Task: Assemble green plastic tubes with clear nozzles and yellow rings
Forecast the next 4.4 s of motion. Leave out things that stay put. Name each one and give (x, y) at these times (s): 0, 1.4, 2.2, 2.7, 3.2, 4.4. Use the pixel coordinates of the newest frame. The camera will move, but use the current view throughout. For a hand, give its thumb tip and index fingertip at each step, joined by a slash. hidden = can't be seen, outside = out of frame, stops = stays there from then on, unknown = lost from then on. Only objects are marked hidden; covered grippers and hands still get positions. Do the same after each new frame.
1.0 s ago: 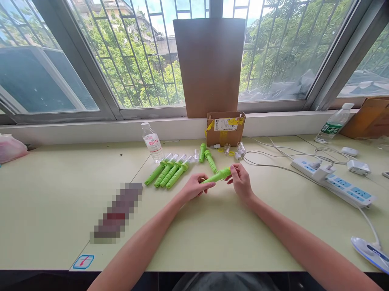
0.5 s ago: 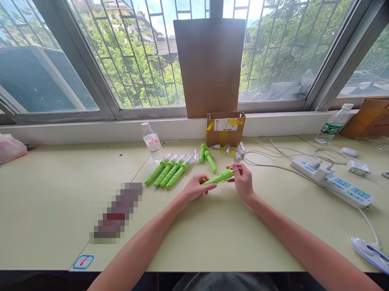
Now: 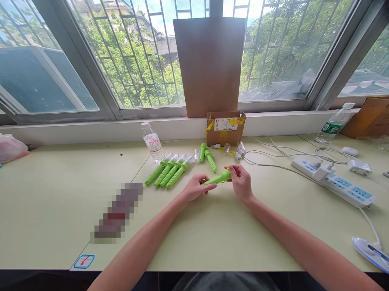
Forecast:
left hand: (217, 185)/(210, 188) (214, 180)/(210, 185) (209, 175)/(211, 185) (214, 182)/(209, 181) (214, 179)/(205, 183) (214, 178)/(207, 183)
right hand: (231, 167)/(229, 169) (224, 174)/(230, 172) (221, 178)/(229, 171) stops

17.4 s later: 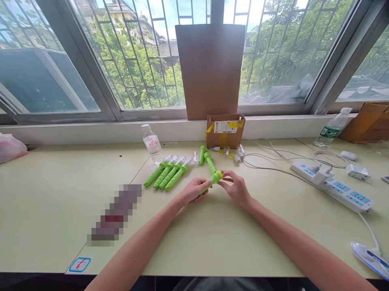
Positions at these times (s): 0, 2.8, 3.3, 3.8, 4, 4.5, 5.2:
green plastic tube with yellow ring: (211, 182) (205, 187) (205, 187) (205, 186) (211, 182) stops

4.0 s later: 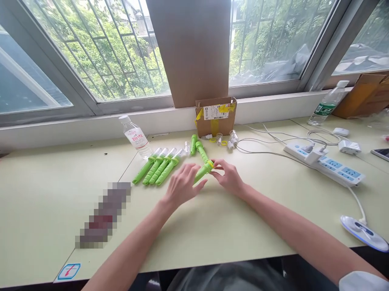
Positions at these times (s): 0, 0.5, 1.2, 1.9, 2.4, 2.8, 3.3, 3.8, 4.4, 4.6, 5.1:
left hand: (209, 179)/(206, 171) (198, 177)/(198, 173) (202, 179)/(200, 176) (202, 175)/(201, 179) (201, 177)/(197, 173) (202, 176)/(198, 176) (201, 173)/(198, 180) (205, 179)/(200, 176) (203, 175)/(200, 182) (201, 174)/(202, 182) (199, 171)/(202, 183)

